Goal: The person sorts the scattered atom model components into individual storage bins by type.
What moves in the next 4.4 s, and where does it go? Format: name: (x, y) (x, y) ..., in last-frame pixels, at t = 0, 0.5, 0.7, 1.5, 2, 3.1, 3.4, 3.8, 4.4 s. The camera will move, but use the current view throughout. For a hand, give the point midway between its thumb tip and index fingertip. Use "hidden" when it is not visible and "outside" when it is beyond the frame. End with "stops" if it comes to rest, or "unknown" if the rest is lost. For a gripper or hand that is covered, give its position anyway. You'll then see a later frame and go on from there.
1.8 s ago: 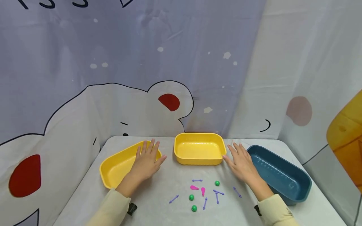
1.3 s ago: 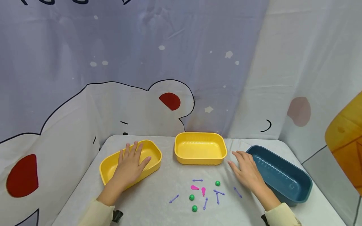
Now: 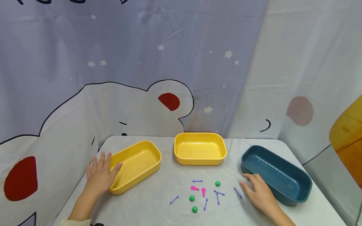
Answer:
purple double-ended bond stick: (238, 193) (238, 193) (238, 193) (237, 193) (238, 194) (233, 185) (225, 178) (218, 173) (205, 169)
right hand: (238, 177) (237, 186) (236, 190) (236, 195) (237, 193) (233, 185) (225, 178) (218, 173) (206, 170)

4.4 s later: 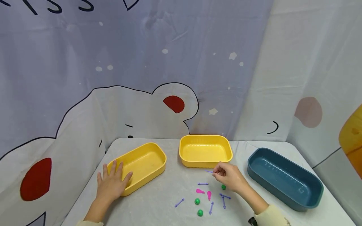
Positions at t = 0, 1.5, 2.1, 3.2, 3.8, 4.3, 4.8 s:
purple double-ended bond stick: (210, 172) (175, 160) (164, 155) (153, 149) (150, 148) (154, 158) (154, 158)
right hand: (211, 173) (176, 161) (166, 156) (154, 150) (153, 147) (159, 144) (166, 146)

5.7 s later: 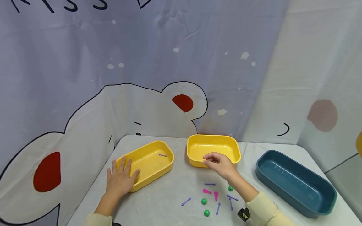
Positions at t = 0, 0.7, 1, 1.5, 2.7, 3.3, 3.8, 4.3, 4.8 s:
right hand: (201, 160) (214, 167) (218, 171) (227, 182) (233, 199) (233, 200) (233, 198) (234, 198) (235, 194)

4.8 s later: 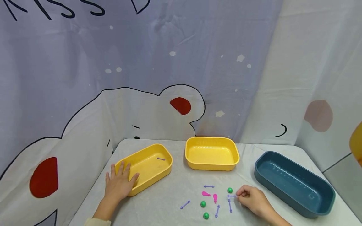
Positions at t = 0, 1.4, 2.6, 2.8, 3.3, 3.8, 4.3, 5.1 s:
purple double-ended bond stick: (233, 196) (216, 178) (195, 168) (193, 167) (186, 162) (179, 159) (173, 156) (164, 154)
right hand: (234, 196) (218, 178) (197, 167) (194, 165) (187, 161) (181, 158) (175, 156) (165, 153)

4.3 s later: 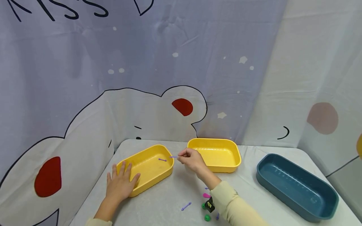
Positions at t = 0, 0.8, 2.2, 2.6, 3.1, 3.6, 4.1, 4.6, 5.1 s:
purple double-ended bond stick: (175, 157) (166, 154) (157, 151) (158, 150) (161, 161) stops
right hand: (176, 157) (167, 154) (158, 151) (158, 149) (163, 145) (168, 145) (177, 155) (189, 164) (201, 173)

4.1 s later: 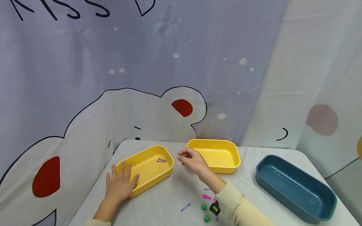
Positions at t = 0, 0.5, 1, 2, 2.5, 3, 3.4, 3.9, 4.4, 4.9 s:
right hand: (176, 155) (188, 165) (201, 173) (215, 188) (223, 193) (228, 200) (228, 203) (231, 205) (233, 207) (232, 208)

